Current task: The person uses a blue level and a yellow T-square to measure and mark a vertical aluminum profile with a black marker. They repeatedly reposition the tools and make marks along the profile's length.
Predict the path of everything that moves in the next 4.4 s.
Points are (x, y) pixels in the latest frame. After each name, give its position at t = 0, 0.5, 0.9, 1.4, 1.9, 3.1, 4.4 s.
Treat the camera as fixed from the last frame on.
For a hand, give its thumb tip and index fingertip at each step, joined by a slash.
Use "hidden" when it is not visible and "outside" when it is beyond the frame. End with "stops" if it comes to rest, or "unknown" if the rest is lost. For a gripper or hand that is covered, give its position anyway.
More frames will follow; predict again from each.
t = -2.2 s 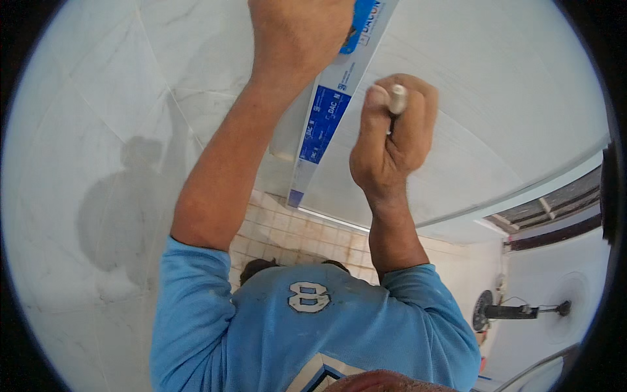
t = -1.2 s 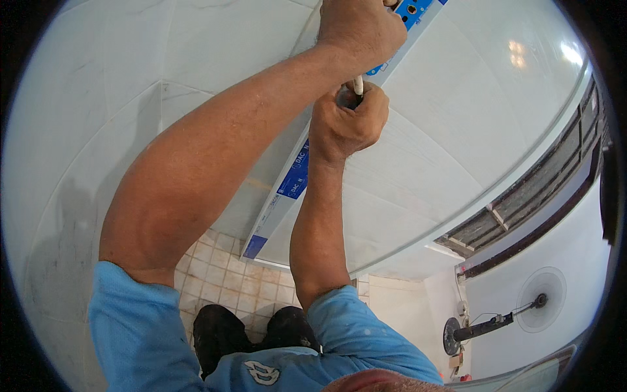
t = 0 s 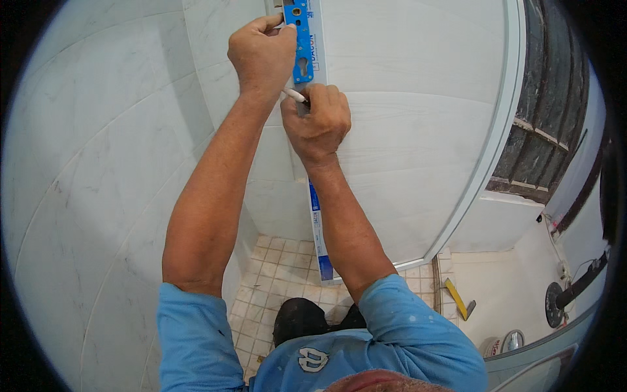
black marker with white cap: (302, 99) (361, 122) (329, 100) (318, 100) (326, 81) (314, 72) (295, 103)
right hand: (294, 99)/(303, 102) (341, 103)/(339, 109) (309, 86)/(317, 81) (300, 81)/(307, 75) (303, 75)/(309, 78) (300, 72)/(311, 77) (294, 93)/(295, 90)

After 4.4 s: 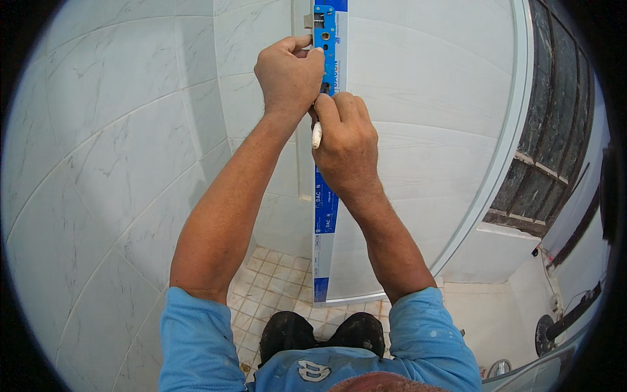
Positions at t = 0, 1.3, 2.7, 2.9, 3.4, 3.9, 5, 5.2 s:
black marker with white cap: (317, 122) (354, 97) (340, 28) (334, 33) (346, 39) (409, 46) (382, 67) (383, 73)
right hand: (317, 113)/(319, 111) (334, 93)/(332, 96) (324, 34)/(330, 35) (320, 35)/(325, 34) (322, 38)/(332, 41) (383, 35)/(392, 36) (359, 46)/(358, 43) (362, 52)/(360, 49)

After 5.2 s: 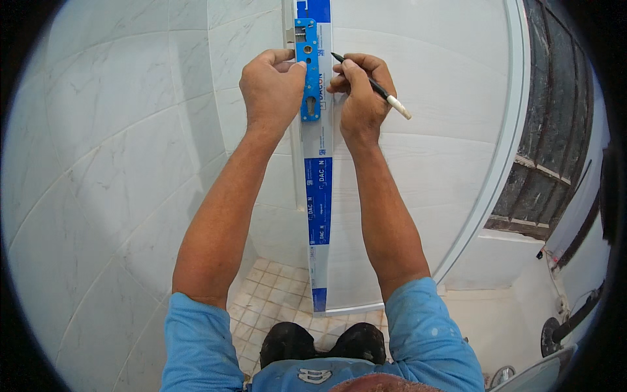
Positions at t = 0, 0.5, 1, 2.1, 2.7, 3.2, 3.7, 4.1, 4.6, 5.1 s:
blue mortise lock body: (310, 67) (311, 77) (313, 81) (309, 73) (275, 99) (275, 128) (277, 129) (279, 130) (267, 137) (324, 218)
black marker with white cap: (371, 83) (364, 95) (356, 86) (324, 82) (339, 103) (333, 102) (332, 104) (331, 103) (360, 118) (361, 259)
left hand: (299, 66)/(289, 58) (301, 77)/(295, 69) (305, 85)/(300, 74) (304, 84)/(300, 73) (267, 100)/(269, 93) (267, 125)/(277, 118) (270, 127)/(278, 121) (271, 128)/(280, 123) (262, 139)/(268, 131) (314, 222)/(320, 206)
right hand: (349, 63)/(347, 59) (335, 76)/(336, 71) (327, 76)/(332, 69) (304, 76)/(308, 68) (320, 92)/(324, 80) (314, 88)/(317, 76) (312, 88)/(314, 80) (317, 88)/(318, 77) (348, 109)/(349, 108) (327, 247)/(334, 231)

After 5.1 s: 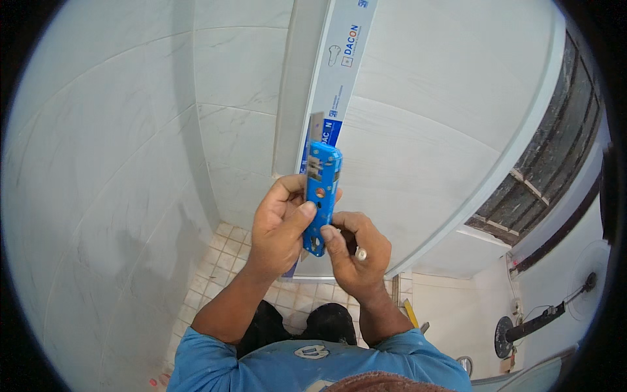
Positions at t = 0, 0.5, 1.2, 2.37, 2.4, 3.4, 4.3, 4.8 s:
blue mortise lock body: (320, 198) (397, 251) (442, 296) (440, 245) (437, 239) (356, 63) (355, 44) (360, 23)
black marker with white cap: (359, 251) (420, 289) (445, 330) (457, 307) (457, 303) (413, 111) (385, 119) (390, 111)
white door with aluminum frame: (426, 132) (426, 132) (421, 151) (419, 167) (416, 166) (434, 166) stops
left hand: (310, 203)/(316, 182) (307, 132)/(285, 103) (322, 154)/(314, 128) (322, 176)/(330, 136) (321, 172)/(330, 134) (345, 57)/(328, 28) (350, 31)/(333, 23) (361, 6)/outside
right hand: (321, 232)/(331, 215) (387, 277)/(388, 265) (429, 312)/(430, 306) (424, 279)/(426, 263) (421, 273)/(423, 256) (359, 95)/(353, 97) (330, 134)/(367, 84) (346, 109)/(366, 75)

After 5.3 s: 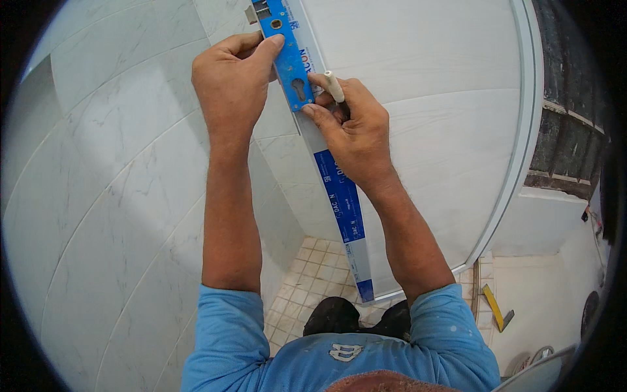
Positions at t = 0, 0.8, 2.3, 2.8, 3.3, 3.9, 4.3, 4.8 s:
black marker with white cap: (340, 99) (344, 102) (347, 103) (399, 142) (333, 125) (320, 125) (336, 154) (316, 133)
left hand: (279, 40)/(269, 38) (277, 41)/(264, 40) (274, 48)/(265, 49) (270, 48)/(258, 48) (272, 47)/(265, 47) (275, 46)/(268, 46) (283, 44)/(273, 44) (279, 44)/(262, 44)
right hand: (309, 109)/(311, 81) (314, 108)/(312, 86) (315, 112)/(313, 87) (352, 108)/(358, 116) (308, 112)/(310, 102) (301, 105)/(303, 104) (295, 138)/(317, 133) (297, 124)/(304, 123)

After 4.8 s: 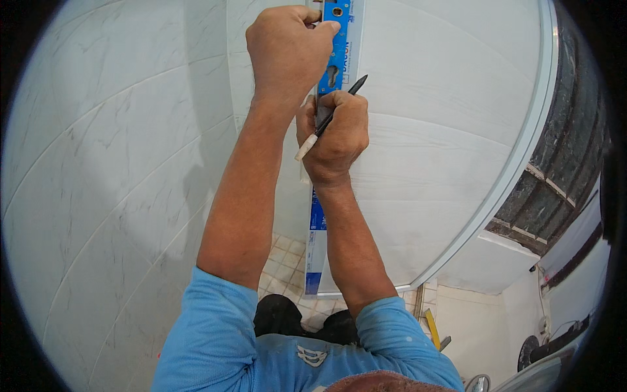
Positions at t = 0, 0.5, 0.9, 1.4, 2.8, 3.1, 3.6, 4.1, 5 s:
black marker with white cap: (330, 118) (330, 120) (334, 122) (323, 120) (358, 94) (355, 102) (383, 125) (343, 141) (358, 136)
left hand: (330, 26)/(311, 19) (330, 27)/(310, 18) (336, 22)/(323, 24) (322, 26)/(310, 21) (335, 27)/(320, 22) (334, 24)/(324, 23) (339, 22)/(328, 22) (333, 21)/(328, 19) (326, 25)/(319, 24)
right hand: (313, 103)/(324, 104) (314, 102)/(324, 104) (317, 102)/(326, 105) (310, 100)/(320, 104) (333, 81)/(341, 77) (333, 92)/(339, 89) (348, 102)/(354, 98) (326, 118)/(335, 116) (340, 113)/(345, 113)

